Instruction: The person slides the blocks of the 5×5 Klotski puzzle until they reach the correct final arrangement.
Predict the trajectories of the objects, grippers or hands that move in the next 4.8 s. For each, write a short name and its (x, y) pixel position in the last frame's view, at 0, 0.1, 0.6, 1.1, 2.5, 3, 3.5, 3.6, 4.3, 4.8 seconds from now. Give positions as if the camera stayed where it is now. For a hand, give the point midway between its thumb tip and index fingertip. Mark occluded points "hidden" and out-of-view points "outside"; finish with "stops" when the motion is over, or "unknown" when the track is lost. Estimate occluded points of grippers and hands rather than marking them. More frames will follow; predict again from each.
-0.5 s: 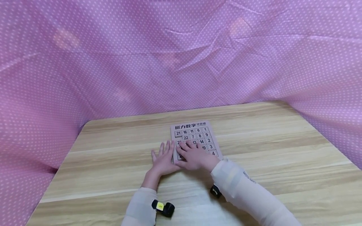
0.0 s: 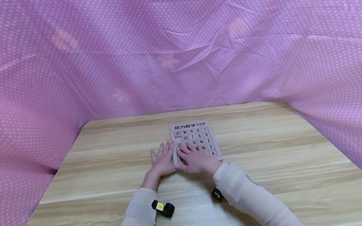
number tile 22: (186, 138) (186, 138) (186, 138) (182, 138) (178, 141) stops

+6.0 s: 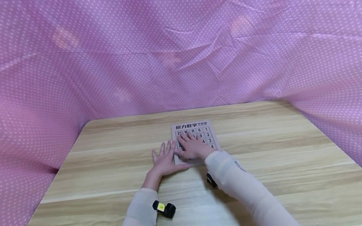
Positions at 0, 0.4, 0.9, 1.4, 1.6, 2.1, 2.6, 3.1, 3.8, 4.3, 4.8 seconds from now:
number tile 11: (193, 131) (193, 131) (193, 131) (193, 131) (193, 131) (191, 132) (185, 132) stops
number tile 16: (186, 131) (186, 131) (186, 131) (186, 131) (186, 131) (184, 133) (178, 132) stops

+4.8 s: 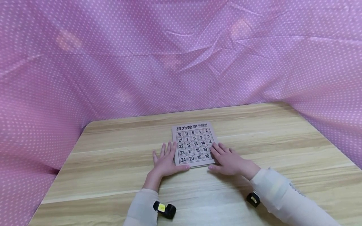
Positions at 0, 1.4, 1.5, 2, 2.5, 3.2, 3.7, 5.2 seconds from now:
number tile 24: (183, 159) (190, 157) stops

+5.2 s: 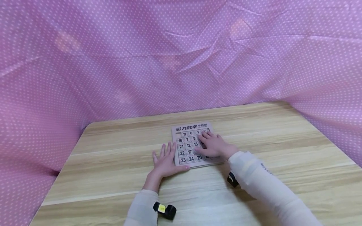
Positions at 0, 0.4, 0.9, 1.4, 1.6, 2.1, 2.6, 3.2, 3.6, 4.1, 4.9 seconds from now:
right hand: (193, 141) (189, 141) (195, 144) (208, 160) (209, 161) (207, 156) (205, 153) (180, 166) unknown

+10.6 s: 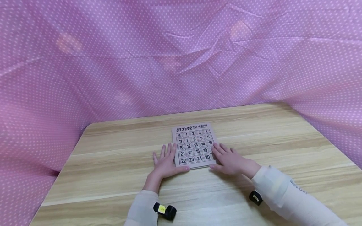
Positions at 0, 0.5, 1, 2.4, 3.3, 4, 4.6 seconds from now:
number tile 20: (208, 157) (208, 157) (208, 156) hidden hidden (215, 155) hidden
right hand: (207, 156) (182, 168) (182, 170) (181, 152) (173, 148) unknown

